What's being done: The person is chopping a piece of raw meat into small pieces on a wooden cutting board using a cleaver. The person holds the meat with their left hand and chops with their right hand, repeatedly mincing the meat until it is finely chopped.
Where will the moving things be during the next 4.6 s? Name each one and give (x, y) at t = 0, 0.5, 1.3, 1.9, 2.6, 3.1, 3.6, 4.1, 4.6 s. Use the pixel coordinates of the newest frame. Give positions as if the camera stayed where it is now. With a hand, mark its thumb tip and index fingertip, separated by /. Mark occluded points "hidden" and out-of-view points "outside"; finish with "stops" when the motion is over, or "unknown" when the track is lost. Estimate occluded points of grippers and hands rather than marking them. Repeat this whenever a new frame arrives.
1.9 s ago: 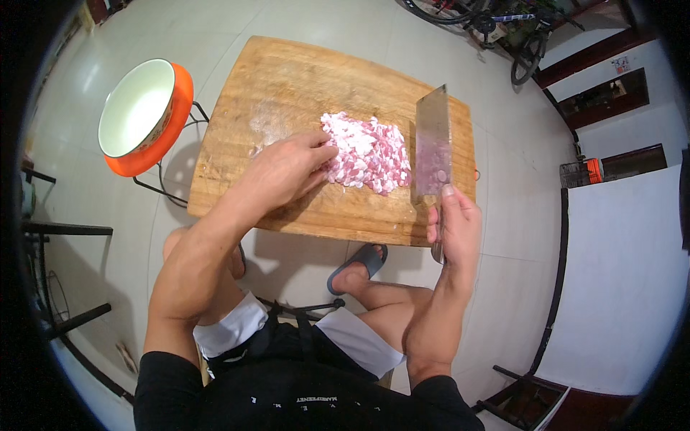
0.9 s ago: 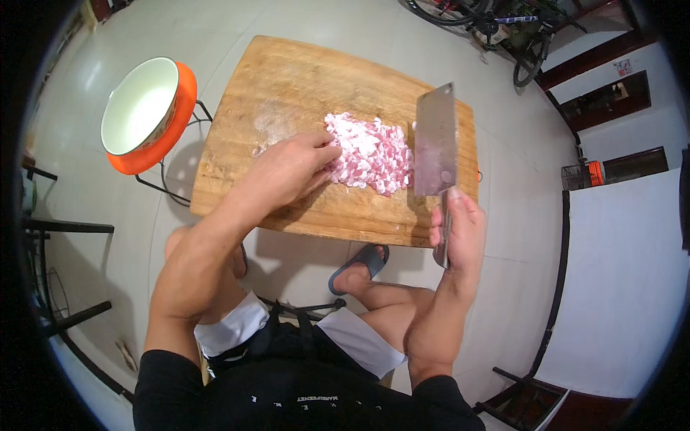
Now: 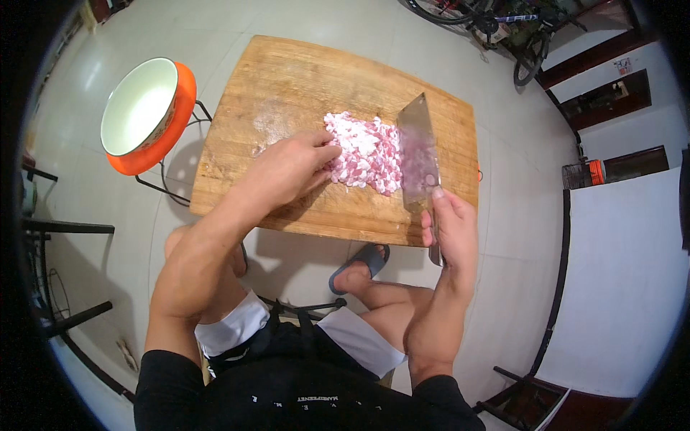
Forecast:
steel cleaver: (419, 155) (432, 146) (414, 148) (415, 152) (423, 154) (427, 153) (429, 150) (425, 154) (440, 151)
right hand: (438, 186)/(424, 204) (439, 182)/(424, 195) (431, 181)/(416, 196) (433, 182)/(418, 197) (440, 183)/(425, 196) (442, 182)/(427, 198) (444, 183)/(428, 196) (440, 184)/(426, 196) (453, 186)/(437, 201)

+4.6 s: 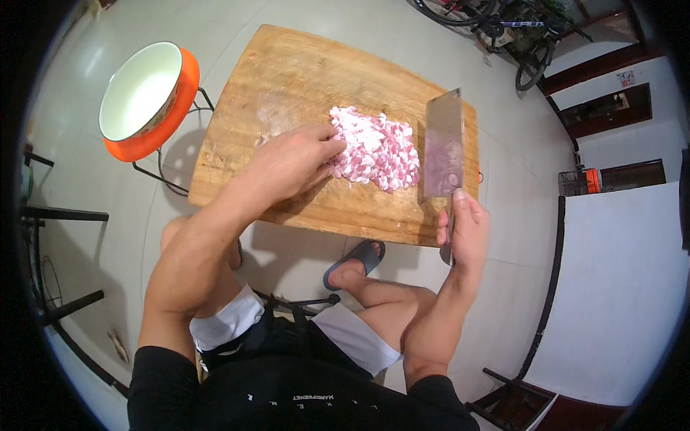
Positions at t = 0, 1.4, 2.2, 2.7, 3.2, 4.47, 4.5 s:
steel cleaver: (444, 151) (422, 153) (437, 149) (430, 154) (431, 155) (432, 154) (426, 155)
left hand: (331, 167)/(336, 150) (328, 169)/(338, 148) (332, 157)/(340, 142) (330, 160)/(336, 146) (327, 163)/(339, 144) (342, 153)/(350, 140) (342, 153)/(349, 140)
right hand: (456, 186)/(439, 201) (438, 186)/(421, 199) (451, 183)/(434, 196) (441, 181)/(426, 200) (435, 185)/(417, 196) (441, 197)/(422, 207) (437, 196)/(418, 206)

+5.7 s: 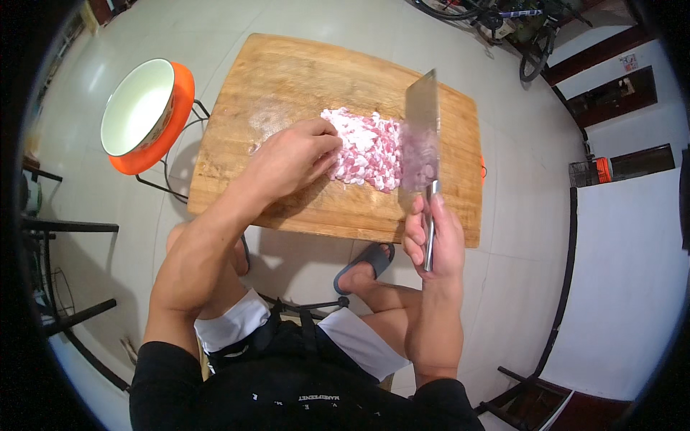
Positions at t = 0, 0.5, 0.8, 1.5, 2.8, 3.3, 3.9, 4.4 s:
steel cleaver: (422, 140) (405, 146) (404, 146) (401, 144) (405, 143) (420, 137) (424, 140) (414, 145)
right hand: (435, 191)/(412, 205) (422, 189)/(402, 203) (420, 188)/(401, 204) (419, 187)/(398, 202) (425, 187)/(405, 201) (429, 189)/(407, 203) (440, 191)/(418, 203) (433, 187)/(411, 201)

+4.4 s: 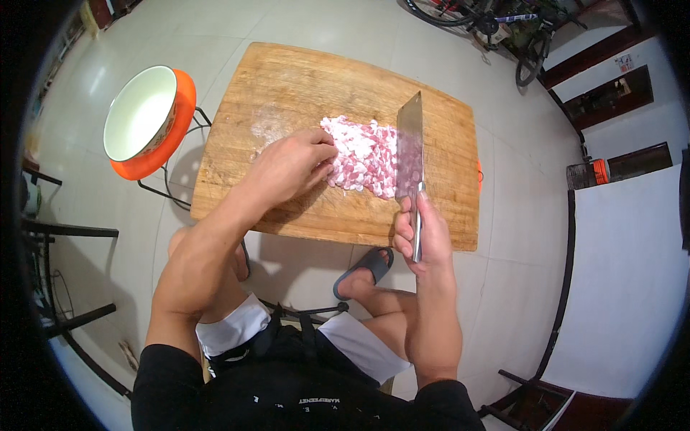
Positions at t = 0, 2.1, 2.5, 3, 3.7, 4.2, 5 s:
steel cleaver: (411, 152) (432, 153) (434, 148) (420, 154) stops
right hand: (430, 193)/(409, 206) (446, 195)/(424, 206) (447, 194)/(423, 203) (442, 194)/(418, 205) stops

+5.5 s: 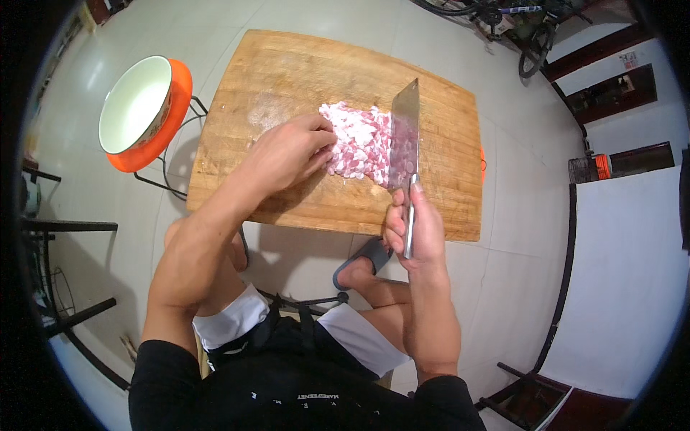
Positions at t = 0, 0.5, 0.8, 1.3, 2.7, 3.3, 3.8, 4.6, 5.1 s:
steel cleaver: (404, 142) (409, 133) (402, 136) (394, 141) (397, 138) (401, 138) (418, 135) (391, 137) (408, 129)

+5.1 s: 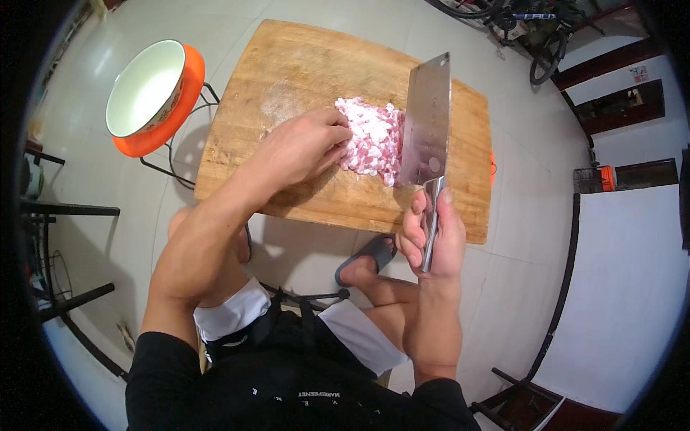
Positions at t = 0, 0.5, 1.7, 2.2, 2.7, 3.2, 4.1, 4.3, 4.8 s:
steel cleaver: (427, 129) (402, 138) (419, 130) (413, 132) (413, 137) (407, 130) (399, 132) (404, 134) (452, 141)
pile of chopped raw meat: (375, 139) (375, 139) (375, 139) (375, 139) (375, 139) (375, 139) (373, 138) (375, 139) (393, 142)
left hand: (341, 150)/(346, 136) (340, 149)/(347, 136) (342, 150)/(347, 137) (342, 148)/(347, 134) (333, 144)/(335, 128) (332, 145)/(334, 129) (331, 141)/(334, 132) (338, 131)/(344, 114) (369, 157)/(377, 122)
right hand: (441, 185)/(415, 201) (419, 185)/(396, 203) (429, 183)/(404, 199) (432, 184)/(407, 201) (428, 181)/(405, 198) (416, 184)/(398, 204) (414, 180)/(395, 199) (416, 180)/(397, 197) (458, 184)/(436, 195)

